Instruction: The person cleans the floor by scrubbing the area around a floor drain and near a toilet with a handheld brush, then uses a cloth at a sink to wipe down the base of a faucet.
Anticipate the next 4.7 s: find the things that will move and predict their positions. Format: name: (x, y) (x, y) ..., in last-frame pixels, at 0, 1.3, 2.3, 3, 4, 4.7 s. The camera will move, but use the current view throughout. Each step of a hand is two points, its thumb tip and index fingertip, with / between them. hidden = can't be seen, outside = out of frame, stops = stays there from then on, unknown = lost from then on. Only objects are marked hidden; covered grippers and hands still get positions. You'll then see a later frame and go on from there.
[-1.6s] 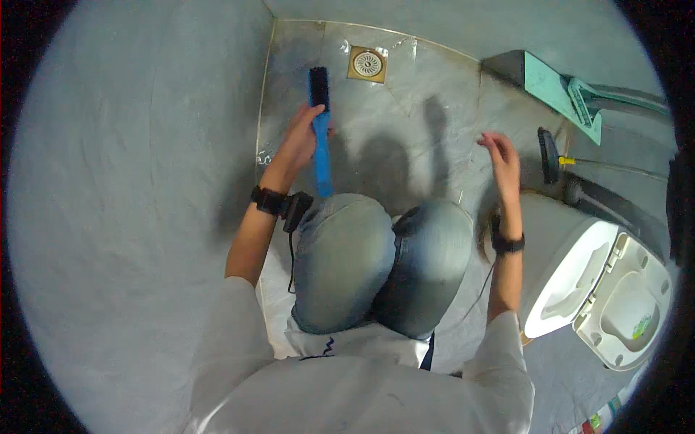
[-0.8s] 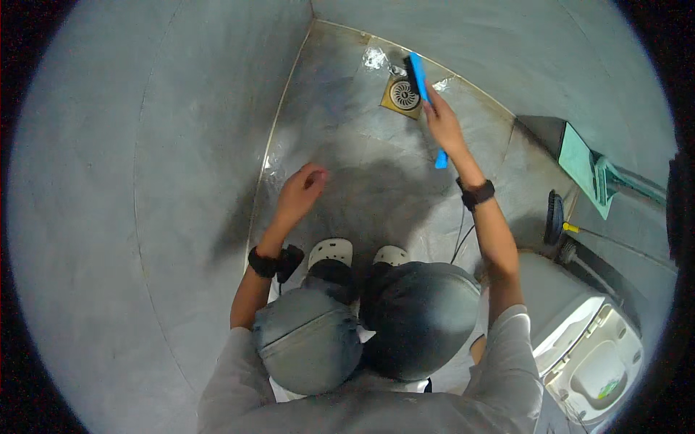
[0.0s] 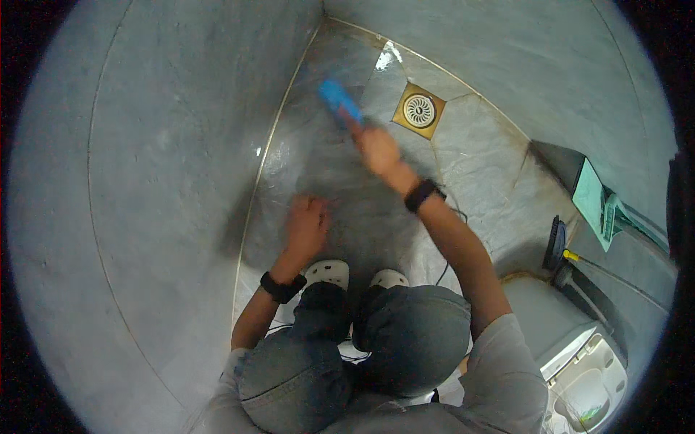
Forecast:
blue handheld scrub brush: (347, 111) (408, 69) (348, 48) (331, 51) (373, 48) (356, 47)
left hand: (330, 216)/(330, 205) (317, 212)/(315, 195) (369, 76)/(388, 84) (338, 86)/(346, 96) (397, 84)/(412, 92) (385, 78)/(383, 81)
right hand: (364, 136)/(350, 108) (419, 91)/(407, 63) (358, 69)/(351, 43) (328, 75)/(335, 48) (381, 73)/(372, 52) (366, 67)/(359, 41)

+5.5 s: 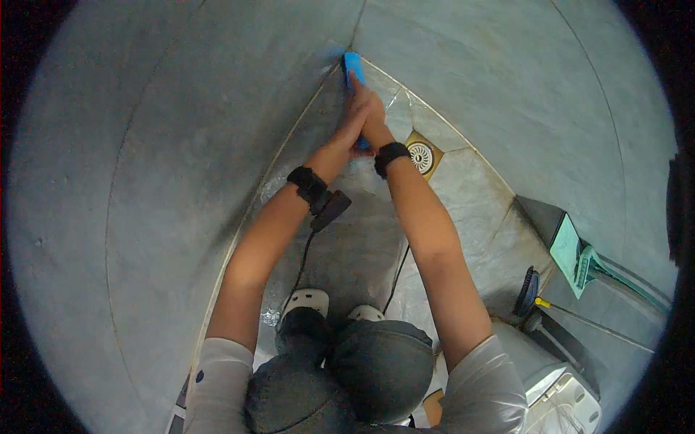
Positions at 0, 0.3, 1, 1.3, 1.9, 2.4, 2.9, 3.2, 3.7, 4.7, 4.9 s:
blue handheld scrub brush: (355, 78) (340, 121) (436, 144) (450, 155) (461, 163) (401, 123) (445, 154) (436, 142) (311, 168) (402, 189) (400, 223)
left hand: (369, 101)/(373, 111) (368, 161)/(363, 166) (440, 178)/(431, 187) (438, 191)/(424, 196) (454, 193)/(443, 208) (393, 160)/(384, 177) (443, 188)/(431, 200) (438, 181)/(421, 180) (342, 210)/(345, 208) (406, 229)/(399, 240) (401, 266)/(389, 267)
right hand: (352, 92)/(355, 69) (347, 144)/(349, 118) (432, 167)/(439, 143) (436, 173)/(450, 153) (449, 173)/(463, 159) (386, 138)/(403, 118) (433, 170)/(452, 152) (427, 150)/(445, 135) (327, 200)/(315, 174) (394, 211)/(408, 191) (393, 243)/(406, 225)

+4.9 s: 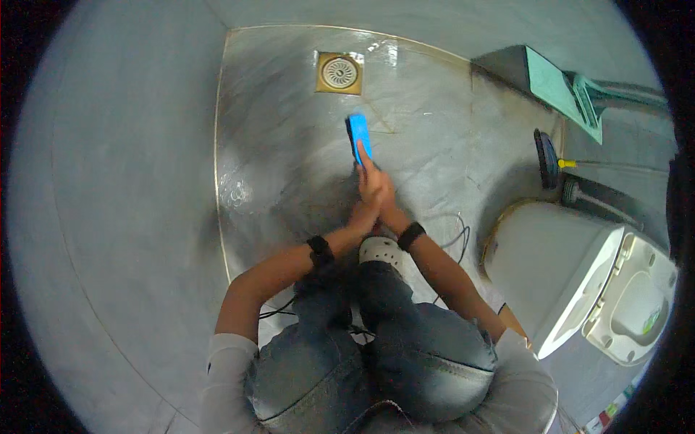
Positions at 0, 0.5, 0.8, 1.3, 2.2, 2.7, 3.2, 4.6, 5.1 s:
blue handheld scrub brush: (362, 143) (397, 100) (378, 100) (464, 100) (469, 80) (449, 69) (477, 80) (374, 52) (435, 65)
left hand: (384, 185)/(380, 193) (402, 133)/(408, 156) (391, 140)/(394, 154) (473, 125)/(460, 148) (463, 97)/(451, 116) (434, 90)/(424, 112) (476, 98)/(462, 123) (379, 84)/(387, 111) (460, 93)/(455, 116)
right hand: (365, 166)/(366, 142) (394, 126)/(402, 99) (379, 132)/(384, 102) (449, 113)/(458, 97) (453, 86)/(464, 77) (425, 80)/(448, 72) (463, 93)/(477, 78) (369, 77)/(376, 52) (437, 79)/(439, 64)

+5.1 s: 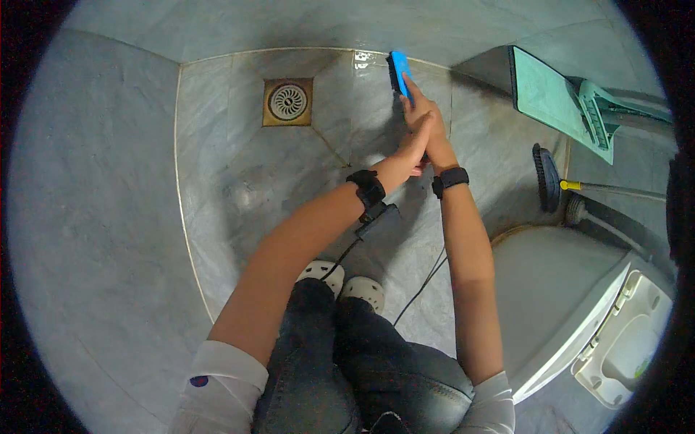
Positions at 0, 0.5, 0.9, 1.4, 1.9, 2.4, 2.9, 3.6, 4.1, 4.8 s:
blue handheld scrub brush: (402, 79) (326, 66) (390, 70) (347, 61) (352, 63) (340, 66) (395, 76) (282, 65) (269, 59) (340, 65)
left hand: (430, 114)/(429, 138) (358, 85)/(394, 91) (432, 84)/(450, 98) (386, 70)/(416, 76) (393, 80)/(410, 86) (382, 89)/(384, 94) (440, 106)/(440, 124) (321, 81)/(334, 79) (319, 77)/(327, 65) (358, 75)/(370, 82)
right hand: (405, 96)/(410, 77) (353, 80)/(343, 61) (413, 84)/(397, 66) (374, 71)/(358, 61) (370, 77)/(355, 62) (353, 83)/(341, 65) (407, 95)/(402, 74) (302, 77)/(287, 64) (285, 66)/(283, 61) (357, 85)/(346, 70)

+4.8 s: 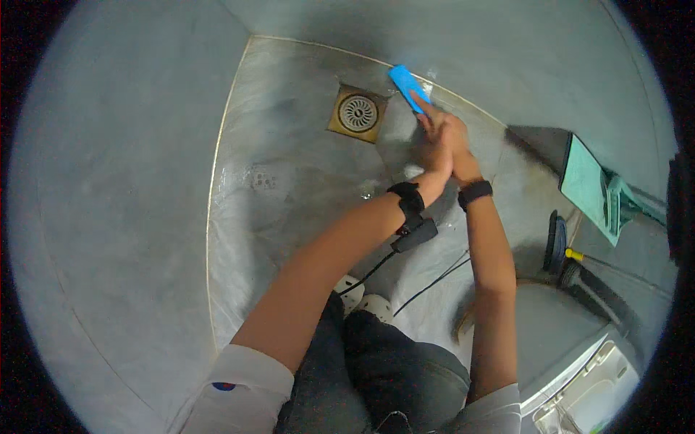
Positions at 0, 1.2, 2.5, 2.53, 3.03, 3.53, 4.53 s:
blue handheld scrub brush: (413, 92) (491, 183) (512, 203) (514, 198) (513, 182) (538, 188) (514, 160)
left hand: (430, 110)/(432, 115) (499, 211)/(478, 226) (499, 213)/(485, 227) (499, 210)/(488, 223) (487, 205)/(486, 205) (512, 200)/(506, 206) (469, 173)/(468, 179)
right hand: (423, 117)/(417, 99) (479, 201)/(492, 187) (495, 205)/(513, 197) (497, 202)/(514, 194) (497, 191)/(506, 187) (524, 191)/(541, 189) (513, 171)/(532, 168)

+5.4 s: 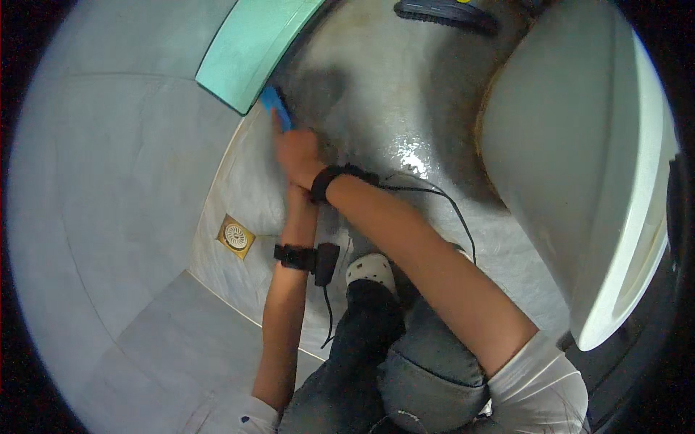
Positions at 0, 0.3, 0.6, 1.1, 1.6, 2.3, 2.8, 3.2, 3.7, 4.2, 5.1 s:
blue handheld scrub brush: (279, 113) (298, 72) (324, 43) (261, 133) (318, 69) (373, 32) (300, 55) (357, 36) (361, 82) (376, 174) (421, 94)
left hand: (296, 160)/(306, 153) (313, 118)/(328, 115) (327, 90)/(338, 100) (296, 177)/(304, 167) (340, 120)/(356, 123) (362, 76)/(371, 88) (305, 102)/(323, 106) (355, 91)/(370, 105) (356, 130)/(371, 138) (375, 222)/(385, 213) (420, 153)/(431, 153)
right hand: (286, 137)/(284, 108) (301, 96)/(299, 64) (325, 66)/(337, 34) (275, 152)/(268, 124) (323, 81)/(328, 57) (366, 54)/(380, 29) (303, 77)/(309, 46) (355, 59)/(368, 25) (361, 109)/(372, 72) (375, 193)/(388, 162) (417, 111)/(430, 84)

